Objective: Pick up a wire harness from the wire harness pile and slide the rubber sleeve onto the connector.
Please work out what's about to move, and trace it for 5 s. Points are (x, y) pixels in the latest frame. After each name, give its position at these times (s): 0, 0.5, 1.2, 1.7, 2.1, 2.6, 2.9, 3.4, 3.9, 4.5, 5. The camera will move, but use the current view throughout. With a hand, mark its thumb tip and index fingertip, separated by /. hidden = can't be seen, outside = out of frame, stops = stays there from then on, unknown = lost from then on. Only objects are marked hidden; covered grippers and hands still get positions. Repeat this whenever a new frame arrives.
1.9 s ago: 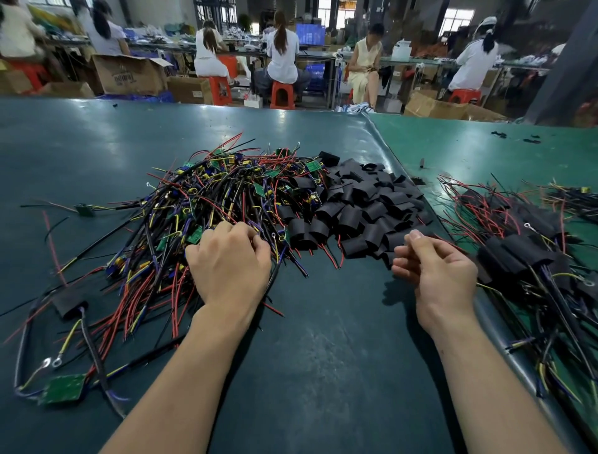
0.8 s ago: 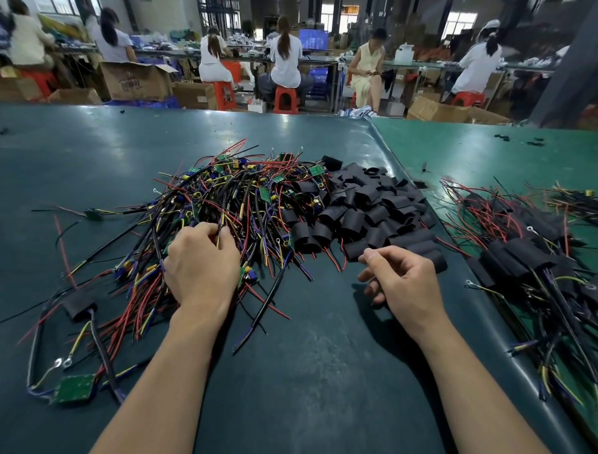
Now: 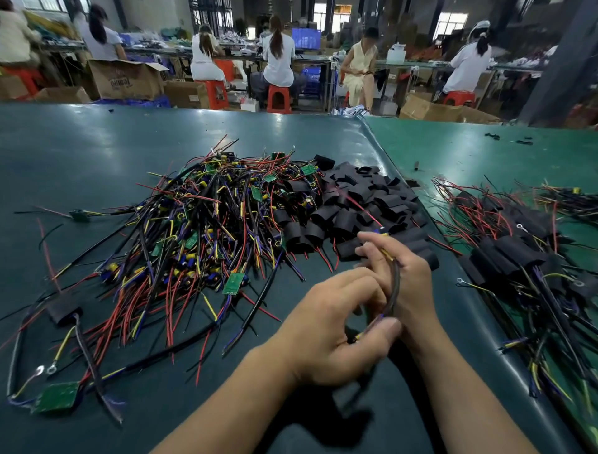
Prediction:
wire harness with green circuit board: (385, 251) (395, 237) (404, 234) (429, 230) (409, 245) (406, 228) (416, 227) (405, 239) (393, 245) (398, 243) (425, 242)
black rubber sleeve: hidden hidden (326, 289) (317, 311) (315, 276) (314, 277) (312, 285) (307, 289) (307, 293) (302, 286) (310, 261)
left hand: (394, 320)/(374, 315) (340, 274)/(334, 268) (339, 296)/(353, 278) (329, 318)/(336, 299) (330, 283)/(329, 252) (318, 279)/(321, 269) (318, 290)/(325, 282) (320, 294)/(317, 273) (322, 295)/(321, 277) (309, 290)/(313, 269) (313, 272)/(317, 241)
right hand: (367, 244)/(360, 231) (377, 248)/(378, 232) (389, 236)/(376, 227) (430, 223)/(425, 204) (419, 218)/(397, 231) (409, 223)/(391, 225) (418, 217)/(402, 227) (402, 223)/(397, 234) (381, 249)/(383, 233) (394, 232)/(396, 234) (401, 237)/(417, 226)

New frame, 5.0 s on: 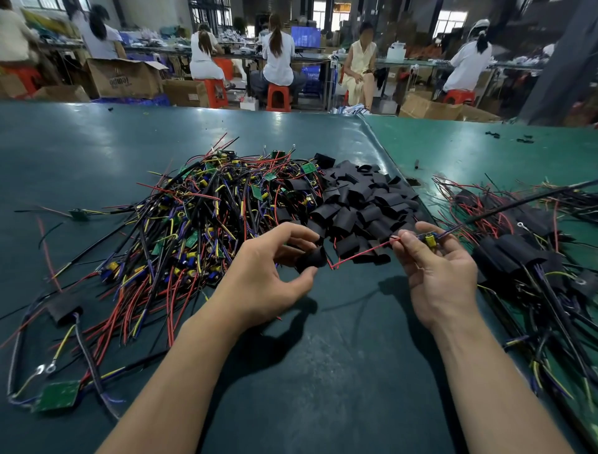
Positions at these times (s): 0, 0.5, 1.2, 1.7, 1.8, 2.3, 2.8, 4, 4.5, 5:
wire harness with green circuit board: (426, 240) (423, 241) (426, 237) (384, 244) (375, 246) (346, 249) (343, 247) (339, 257) (335, 257) (332, 260)
black rubber sleeve: (311, 259) (320, 271) (324, 274) (313, 259) (316, 261) (326, 263) (322, 257) (319, 262) stops
left hand: (314, 270)/(318, 239) (324, 282)/(329, 248) (326, 284)/(335, 251) (319, 268)/(321, 240) (320, 269)/(323, 241) (330, 272)/(334, 245) (324, 266)/(328, 245) (328, 278)/(335, 240) (323, 271)/(332, 231) (324, 272)/(332, 237)
right hand: (402, 236)/(418, 224) (397, 235)/(413, 226) (402, 233)/(416, 224) (358, 241)/(366, 236) (359, 239)/(352, 242) (356, 243)/(345, 243) (355, 249)/(347, 239) (347, 265)/(342, 251) (345, 266)/(343, 253) (340, 268)/(340, 260)

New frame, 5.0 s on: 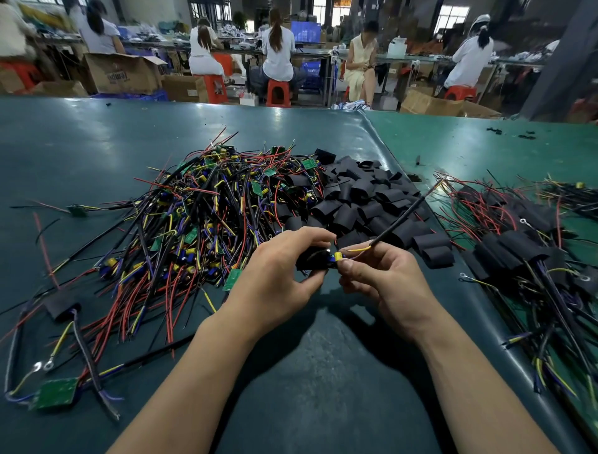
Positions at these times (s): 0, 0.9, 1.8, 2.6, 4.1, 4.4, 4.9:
black rubber sleeve: (315, 259) (312, 265) (326, 259) (327, 264) (325, 255) (326, 259) (316, 253)
left hand: (325, 268)/(333, 233) (339, 286)/(324, 251) (317, 275)/(317, 238) (329, 286)/(327, 251) (332, 278)/(320, 241) (324, 279)/(322, 246) (304, 260)/(297, 246)
right hand: (341, 265)/(341, 256) (335, 270)/(338, 258) (349, 261)/(347, 250) (353, 257)/(343, 247) (349, 252)/(346, 246) (350, 251)/(346, 248) (341, 254)/(340, 246)

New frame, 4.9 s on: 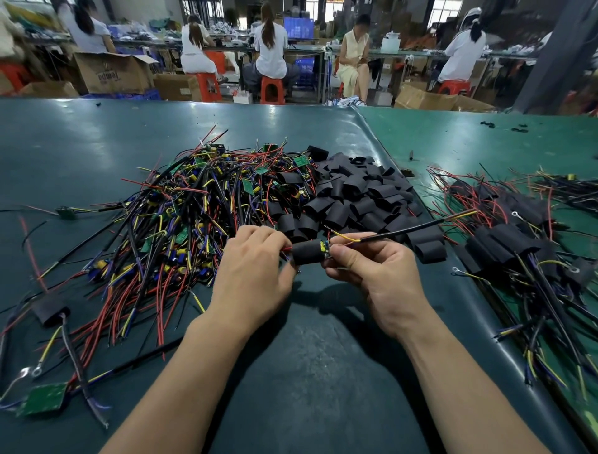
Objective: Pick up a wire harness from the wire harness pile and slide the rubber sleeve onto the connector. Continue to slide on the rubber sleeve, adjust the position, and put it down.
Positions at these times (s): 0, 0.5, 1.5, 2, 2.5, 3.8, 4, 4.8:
wire harness with green circuit board: (320, 249) (316, 254) (323, 250) (323, 249) (500, 229) hidden hidden hidden
black rubber sleeve: (307, 252) (305, 259) (318, 251) (318, 249) (499, 227) hidden hidden hidden
wire harness with green circuit board: hidden hidden hidden hidden hidden (344, 244) (374, 240) (429, 227)
left hand: (295, 259)/(289, 245) (289, 265)/(294, 253) (328, 269)/(319, 233) (318, 265)/(325, 231) (299, 239)/(292, 224) (339, 264)/(340, 251) (345, 264)/(340, 255) (330, 291)/(353, 281)
right hand: (332, 252)/(330, 244) (326, 258)/(324, 252) (337, 250)/(330, 244) (327, 252)/(328, 240) (471, 222)/(474, 227) (333, 265)/(335, 210) (359, 241)/(361, 219) (450, 207)/(416, 206)

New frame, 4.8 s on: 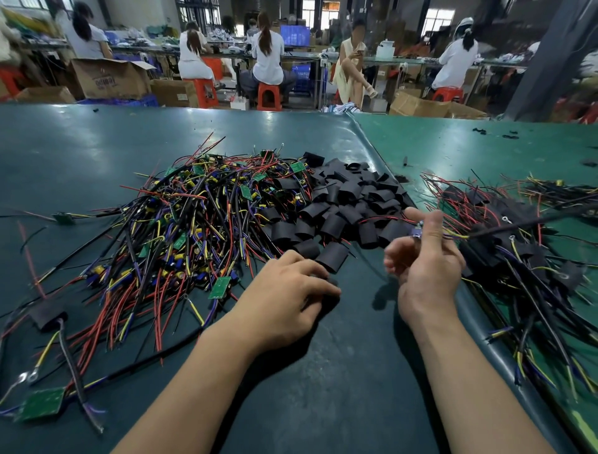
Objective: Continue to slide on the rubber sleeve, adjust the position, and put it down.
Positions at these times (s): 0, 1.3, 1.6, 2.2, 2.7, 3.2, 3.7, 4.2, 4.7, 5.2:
wire harness with green circuit board: (420, 231) (403, 242) (406, 241) (401, 240) (404, 240) (401, 241) (397, 242) (366, 246) (337, 262) (328, 252)
black rubber sleeve: hidden (285, 280) (278, 278) (263, 275) (273, 285) (270, 294) (284, 263) (304, 267) (312, 264) (307, 256)
left hand: (325, 294)/(347, 284) (307, 281)/(306, 243) (290, 269)/(269, 242) (282, 292)/(278, 258) (281, 291)/(293, 271) (280, 305)/(284, 287) (290, 275)/(297, 237) (310, 277)/(319, 239) (318, 276)/(322, 235) (313, 267)/(315, 237)
right hand: (439, 212)/(407, 212) (376, 233)/(376, 230) (380, 233)/(383, 226) (377, 234)/(379, 228) (380, 232)/(382, 227) (377, 233)/(378, 229) (373, 234)/(375, 231) (345, 234)/(346, 237) (337, 244)/(342, 246) (337, 252)/(335, 244)

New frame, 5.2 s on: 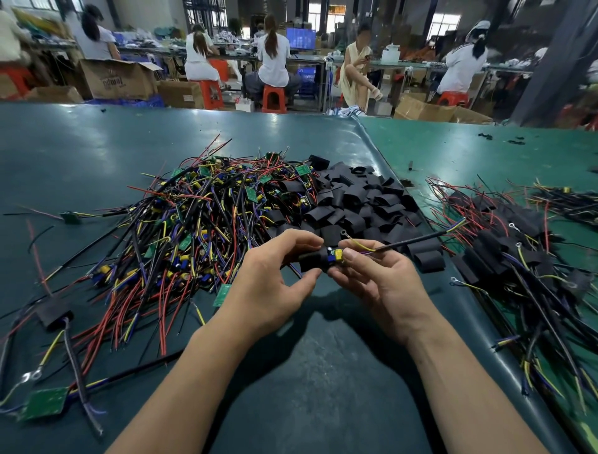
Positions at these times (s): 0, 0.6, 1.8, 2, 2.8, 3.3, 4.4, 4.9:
wire harness with green circuit board: (335, 256) (334, 256) (331, 260) (332, 255) (330, 255) (327, 258) (393, 226) (493, 243)
black rubber sleeve: (313, 259) (314, 262) (317, 265) (323, 257) (320, 256) (320, 260) (389, 225) (489, 242)
left hand: (319, 270)/(321, 240) (319, 271)/(326, 245) (329, 274)/(332, 244) (318, 261)/(314, 242) (314, 269)/(314, 243) (322, 272)/(320, 246) (319, 250)/(308, 224) (285, 243)/(279, 237)
right hand: (343, 256)/(342, 248) (343, 256)/(344, 253) (339, 260)/(343, 253) (348, 253)/(348, 248) (344, 255)/(350, 248) (341, 259)/(345, 249) (404, 221)/(409, 227) (439, 241)/(434, 241)

